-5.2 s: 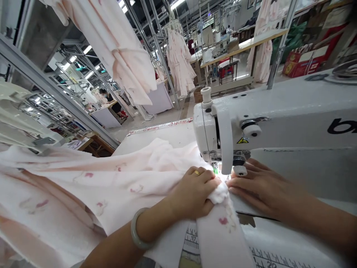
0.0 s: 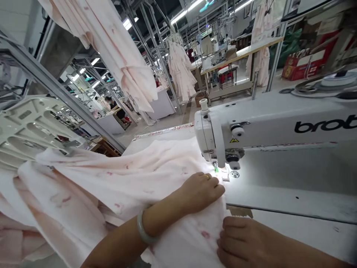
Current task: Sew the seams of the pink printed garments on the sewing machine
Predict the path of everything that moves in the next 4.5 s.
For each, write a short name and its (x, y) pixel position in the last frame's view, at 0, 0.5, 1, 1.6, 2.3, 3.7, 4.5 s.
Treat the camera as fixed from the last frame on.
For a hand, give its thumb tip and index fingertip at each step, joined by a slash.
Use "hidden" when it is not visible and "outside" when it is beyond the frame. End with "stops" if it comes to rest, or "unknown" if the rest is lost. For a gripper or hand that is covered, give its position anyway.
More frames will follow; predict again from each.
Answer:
large pink printed garment panel: (156, 182) (159, 180) (157, 181) (156, 180) (159, 173) (159, 169) (159, 170)
left hand: (213, 188)/(212, 194) (214, 186)/(220, 182) (212, 187)/(219, 181) (214, 198)/(223, 185) (215, 190)/(222, 181) (204, 179)/(200, 191) (214, 195)/(222, 194)

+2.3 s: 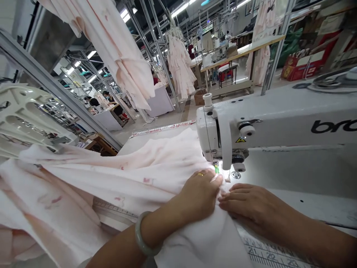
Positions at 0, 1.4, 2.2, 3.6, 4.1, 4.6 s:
large pink printed garment panel: (156, 173) (157, 169) (157, 169) (158, 162) (159, 160) (157, 163)
left hand: (215, 191)/(222, 181) (204, 179)/(200, 193) (214, 196)/(222, 195) (211, 186)/(217, 187) (211, 180)/(216, 180) (212, 187)/(215, 193)
right hand: (225, 203)/(225, 217) (225, 191)/(221, 198) (230, 206)/(231, 219) (228, 186)/(219, 183) (229, 185)/(226, 188) (226, 194)/(231, 203)

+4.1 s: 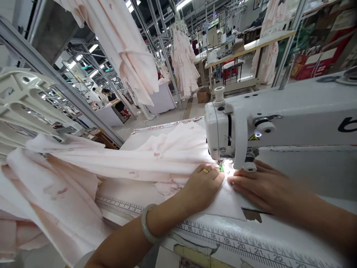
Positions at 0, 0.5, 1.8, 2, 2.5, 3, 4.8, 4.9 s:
large pink printed garment panel: (162, 156) (160, 159) (158, 163) (157, 164) (159, 162) (157, 165) (154, 158) (155, 158)
left hand: (216, 178)/(221, 178) (217, 186)/(219, 192) (214, 205)/(217, 196) (214, 200)/(215, 200) (222, 198)/(226, 196) (223, 201)/(225, 201) (218, 179)/(223, 178) (219, 179)/(224, 178)
right hand: (236, 184)/(231, 188) (232, 193)/(236, 203) (235, 209)/(229, 212) (236, 209)/(235, 216) (237, 212)/(236, 217) (237, 211)/(240, 219) (234, 184)/(224, 183) (234, 185)/(224, 184)

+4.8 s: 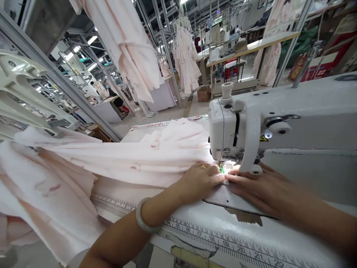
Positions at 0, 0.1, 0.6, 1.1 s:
left hand: (219, 180)/(223, 179) (220, 180)/(224, 179) (219, 180)/(219, 182) (211, 176)/(218, 172)

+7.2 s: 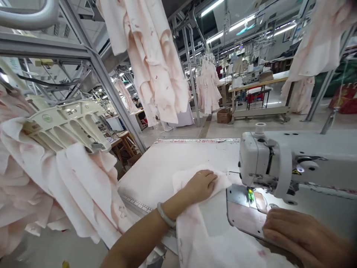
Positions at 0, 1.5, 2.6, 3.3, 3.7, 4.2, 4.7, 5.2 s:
curved pink yoke piece with ruffles: (195, 227) (196, 213) (199, 207) (194, 215) (194, 213) (190, 211) (204, 224) (215, 235)
left hand: (213, 183)/(219, 179) (237, 201)/(248, 202) (242, 207)/(254, 214) (237, 197)/(248, 201) (233, 193)/(247, 199) (219, 180)/(234, 185) (240, 221)/(235, 209) (243, 209)/(244, 202)
right hand: (266, 224)/(265, 235) (266, 226)/(254, 217) (269, 221)/(248, 208) (267, 222)/(256, 207) (267, 219)/(257, 206) (268, 215)/(258, 207) (271, 221)/(259, 216) (263, 227)/(251, 217)

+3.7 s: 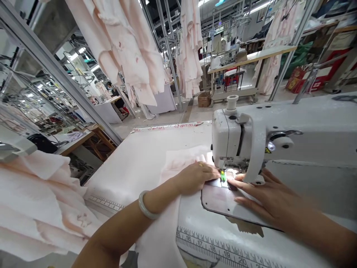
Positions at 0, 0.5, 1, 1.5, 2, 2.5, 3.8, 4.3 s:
curved pink yoke piece with ruffles: (170, 203) (167, 200) (178, 214) (189, 222) (186, 213) (190, 210) (186, 199) (187, 193)
left hand: (207, 176)/(220, 179) (195, 165)/(210, 167) (212, 203)/(208, 192) (215, 191)/(217, 183) (214, 193)/(221, 185) (213, 188)/(222, 185) (213, 186)/(222, 186) (206, 179)/(218, 176)
right hand: (236, 196)/(228, 185) (237, 192)/(229, 185) (239, 200)/(229, 195) (233, 206)/(222, 198) (233, 201)/(223, 193) (240, 200)/(226, 199) unknown

